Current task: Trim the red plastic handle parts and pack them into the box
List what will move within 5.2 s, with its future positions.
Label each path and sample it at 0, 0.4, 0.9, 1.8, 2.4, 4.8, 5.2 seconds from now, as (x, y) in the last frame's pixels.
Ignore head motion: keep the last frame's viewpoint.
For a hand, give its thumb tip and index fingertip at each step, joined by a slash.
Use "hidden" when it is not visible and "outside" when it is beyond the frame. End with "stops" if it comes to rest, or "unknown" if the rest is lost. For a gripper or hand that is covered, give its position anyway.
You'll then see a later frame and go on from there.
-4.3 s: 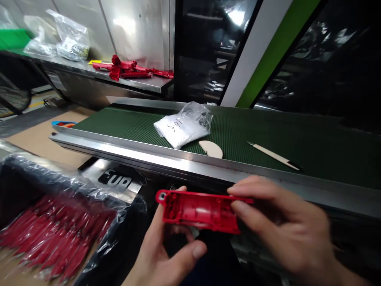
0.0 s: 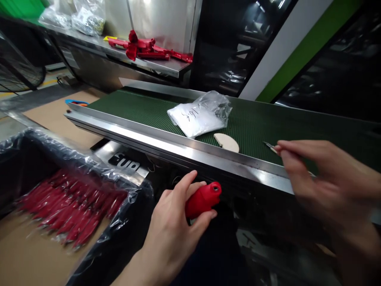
red plastic handle: (201, 200) (213, 201) (217, 187) (214, 194) (206, 194) (167, 197) (187, 182)
small clear plastic sleeve: hidden hidden hidden hidden hidden (213, 119) (202, 162)
left hand: (212, 211)/(198, 172) (213, 214)/(214, 171) (194, 201)/(190, 181) (190, 208)/(183, 186) (181, 201)/(176, 185) (191, 195)/(185, 187) (213, 178)/(201, 174)
right hand: (282, 154)/(276, 146) (224, 206)/(214, 188) (237, 189)/(236, 171) (253, 175)/(234, 181) (249, 179)/(224, 180) (213, 113)/(216, 120) (218, 180)/(214, 179)

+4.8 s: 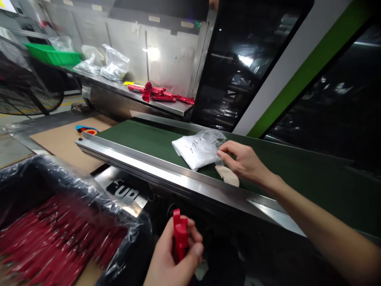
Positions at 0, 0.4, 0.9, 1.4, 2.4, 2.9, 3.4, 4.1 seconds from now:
red plastic handle: (180, 237) (198, 219) (200, 245) (205, 230) (210, 242) outside (256, 274) (236, 256)
small clear plastic sleeve: (218, 157) (211, 199) (221, 248) (226, 231) (234, 234) (229, 230) (227, 228) (210, 220)
left hand: (205, 237)/(196, 225) (222, 216)/(209, 210) (226, 246)/(209, 233) (217, 237)/(211, 221) (228, 237)/(216, 223) (219, 227)/(209, 216) (220, 232)/(217, 232) (218, 252)/(226, 251)
right hand: (218, 153)/(220, 158) (227, 218)/(223, 218) (218, 272)/(224, 271) (243, 252)/(238, 242) (241, 283)/(230, 262) outside outside outside

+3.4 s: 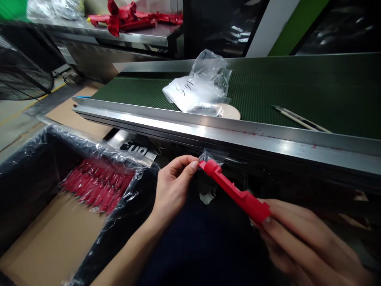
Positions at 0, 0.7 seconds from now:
red plastic handle: (235, 192) (216, 181)
small clear plastic sleeve: (210, 160) (191, 155)
left hand: (200, 163)/(200, 164) (199, 179)/(205, 177)
right hand: (264, 237)/(261, 221) (239, 207)/(232, 204)

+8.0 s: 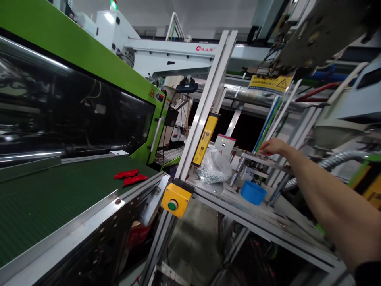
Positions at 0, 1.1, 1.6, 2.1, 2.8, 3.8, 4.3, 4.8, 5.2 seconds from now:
red plastic handle: (135, 180) (135, 180) (135, 180) (120, 182) hidden hidden hidden hidden hidden
red plastic handle: (126, 174) (126, 174) (126, 174) (116, 180) outside outside stops
right hand: (254, 144)/(255, 145) (215, 169)/(213, 164) (152, 202)/(156, 194) (117, 192)/(118, 184) outside outside unknown

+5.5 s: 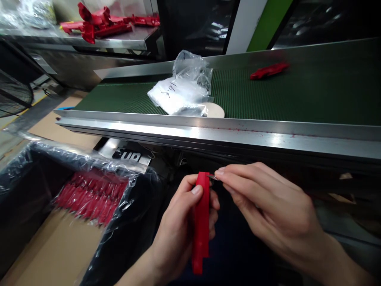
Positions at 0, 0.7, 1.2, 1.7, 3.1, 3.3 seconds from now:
slim trimming knife: (221, 178) (223, 180) (214, 212) (211, 238) (254, 190) (255, 192)
red plastic handle: (201, 222) (202, 226) (195, 211) (191, 200) (200, 229) (200, 231)
left hand: (200, 185)/(210, 186) (204, 189)/(212, 189) (198, 177)/(203, 181) (192, 168)/(194, 173) (220, 209)/(211, 198) (221, 212)/(211, 201)
right hand: (234, 192)/(218, 179) (236, 195)/(220, 180) (233, 222)/(210, 213) (239, 239)/(213, 234) (247, 202)/(228, 191) (247, 204)/(228, 192)

